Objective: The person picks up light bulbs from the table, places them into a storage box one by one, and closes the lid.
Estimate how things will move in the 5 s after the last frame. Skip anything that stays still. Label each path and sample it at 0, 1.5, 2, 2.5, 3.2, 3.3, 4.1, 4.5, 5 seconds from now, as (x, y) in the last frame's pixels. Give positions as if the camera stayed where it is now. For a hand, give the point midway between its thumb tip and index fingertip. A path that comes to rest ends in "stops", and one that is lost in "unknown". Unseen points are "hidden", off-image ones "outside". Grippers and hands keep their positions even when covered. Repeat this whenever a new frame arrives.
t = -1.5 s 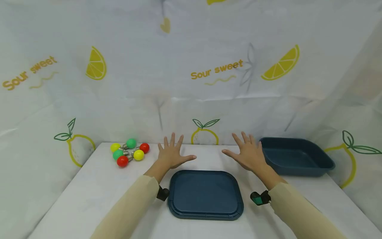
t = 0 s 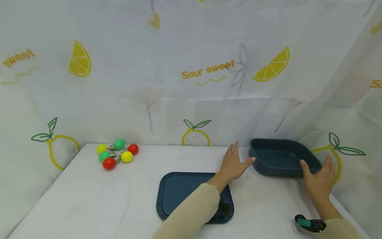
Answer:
dark blue storage box: (283, 158) (255, 158) (236, 156) (219, 154) (194, 153) stops
left hand: (250, 150) (233, 151) (214, 147) (196, 147) (172, 148) (171, 148) (175, 157) (175, 157) (173, 153)
right hand: (323, 160) (287, 158) (266, 159) (246, 156) (223, 154) (223, 154) (221, 161) (221, 160) (224, 156)

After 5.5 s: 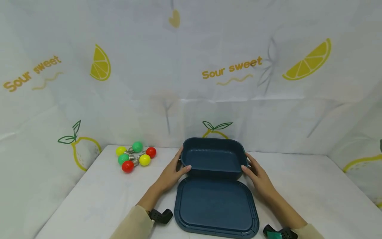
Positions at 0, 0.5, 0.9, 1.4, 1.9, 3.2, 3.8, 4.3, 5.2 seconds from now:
red light bulb: (150, 153) (150, 153) (150, 153) (150, 153) (150, 153) (152, 152) (158, 155) (161, 154) (165, 152)

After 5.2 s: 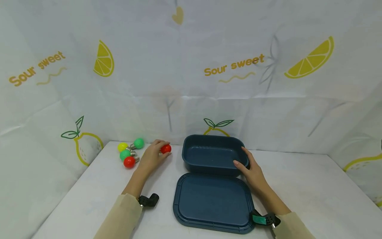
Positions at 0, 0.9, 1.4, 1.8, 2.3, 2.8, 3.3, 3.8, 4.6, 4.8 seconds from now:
red light bulb: (166, 149) (183, 138) (195, 140) (199, 145) (200, 147) (200, 148) (201, 151) (202, 153) stops
left hand: (174, 149) (192, 138) (204, 140) (207, 145) (209, 147) (208, 149) (210, 151) (210, 155) stops

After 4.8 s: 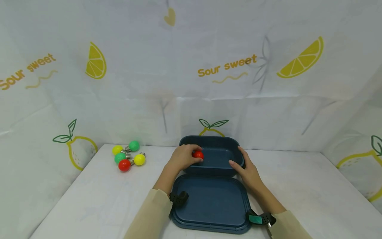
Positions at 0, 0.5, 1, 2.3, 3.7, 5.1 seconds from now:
red light bulb: (198, 155) (200, 158) (198, 163) stops
yellow light bulb: (140, 159) (140, 159) (140, 159) hidden (150, 159) (153, 157)
left hand: (207, 156) (207, 156) (203, 151) (158, 152) (158, 159) (161, 157)

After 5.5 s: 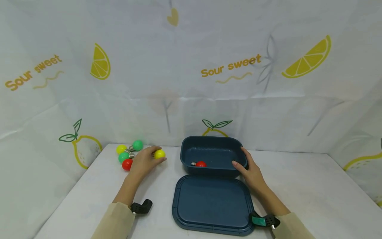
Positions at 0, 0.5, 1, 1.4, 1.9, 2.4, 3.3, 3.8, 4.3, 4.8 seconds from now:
yellow light bulb: (159, 155) (163, 153) (171, 153) (173, 150) (177, 151) (187, 144) (194, 145) (196, 151) (198, 155) (198, 155)
left hand: (167, 154) (171, 153) (179, 153) (183, 150) (187, 150) (195, 145) (203, 146) (205, 152) (207, 155) (206, 156)

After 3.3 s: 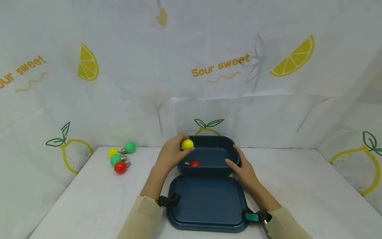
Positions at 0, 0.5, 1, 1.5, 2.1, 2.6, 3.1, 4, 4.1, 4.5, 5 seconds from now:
yellow light bulb: (187, 145) (189, 151) (191, 154) stops
left hand: (195, 146) (198, 152) (200, 154) (199, 155) (199, 155) (200, 156) (199, 156) (199, 156) (200, 156) (199, 151) (183, 146)

